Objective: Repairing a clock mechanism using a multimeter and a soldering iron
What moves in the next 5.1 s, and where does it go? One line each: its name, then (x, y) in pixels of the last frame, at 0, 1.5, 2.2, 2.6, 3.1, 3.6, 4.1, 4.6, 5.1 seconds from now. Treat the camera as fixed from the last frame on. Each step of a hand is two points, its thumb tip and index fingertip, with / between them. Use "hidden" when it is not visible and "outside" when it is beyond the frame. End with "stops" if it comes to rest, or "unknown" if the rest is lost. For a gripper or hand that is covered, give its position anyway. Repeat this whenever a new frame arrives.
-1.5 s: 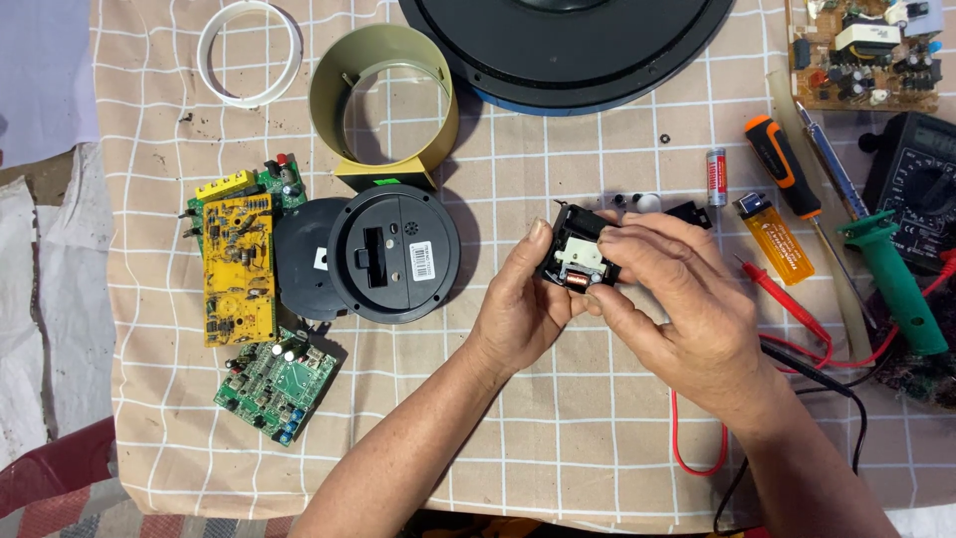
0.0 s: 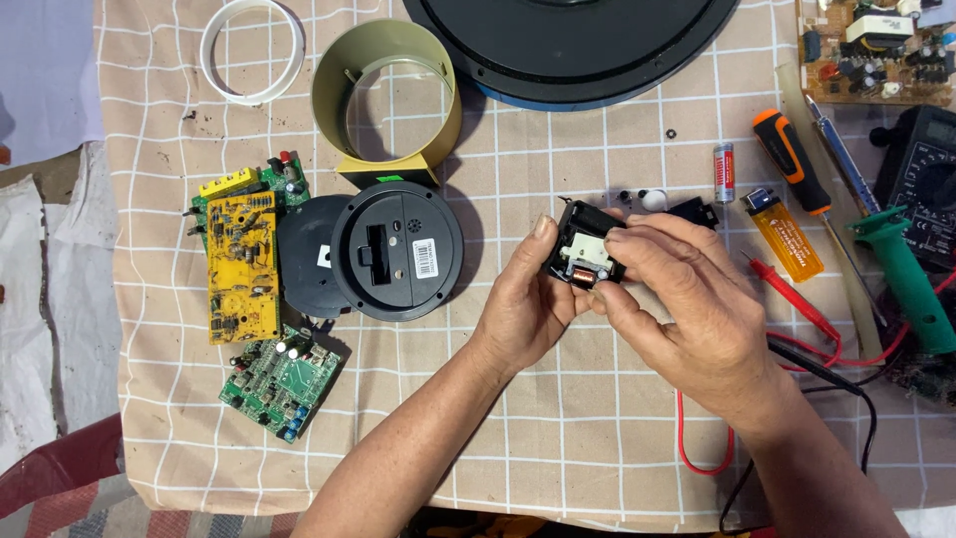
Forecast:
left hand: (551, 222)/(612, 217) (540, 209)/(602, 217) (544, 210)/(604, 209) (542, 208)/(602, 201) (546, 211)/(603, 227) (546, 212)/(599, 229) (543, 212)/(605, 203) stops
right hand: (603, 277)/(620, 244) (615, 264)/(644, 203) (616, 250)/(639, 210) (617, 241)/(627, 215) (615, 246)/(622, 216) (603, 257)/(602, 239) (613, 253)/(622, 223) (624, 255)/(622, 231) (641, 251)/(631, 219)

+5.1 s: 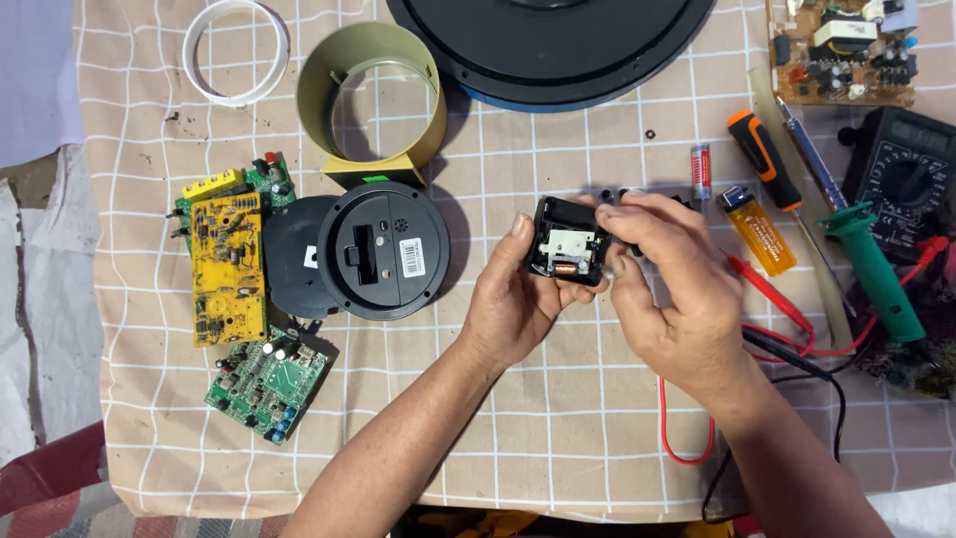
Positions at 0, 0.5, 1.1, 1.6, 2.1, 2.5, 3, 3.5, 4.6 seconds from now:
black clock movement with copper coil: (569, 242) (568, 241) (571, 243) (561, 237) (532, 222) (527, 213) (418, 275) (494, 328) (505, 340)
left hand: (527, 218)/(589, 204) (529, 220)/(588, 205) (532, 222)/(584, 215) (512, 213)/(586, 198) (478, 200)/(548, 183) (462, 192)/(541, 172) (347, 265)/(431, 221) (441, 324)/(504, 294) (458, 333)/(519, 294)
right hand: (628, 248)/(618, 217) (613, 252)/(608, 227) (607, 257)/(610, 226) (635, 243)/(635, 210) (689, 191)/(693, 173) (702, 169)/(707, 151) (657, 187)/(657, 177) (702, 177)/(704, 171) (670, 310)/(676, 294)

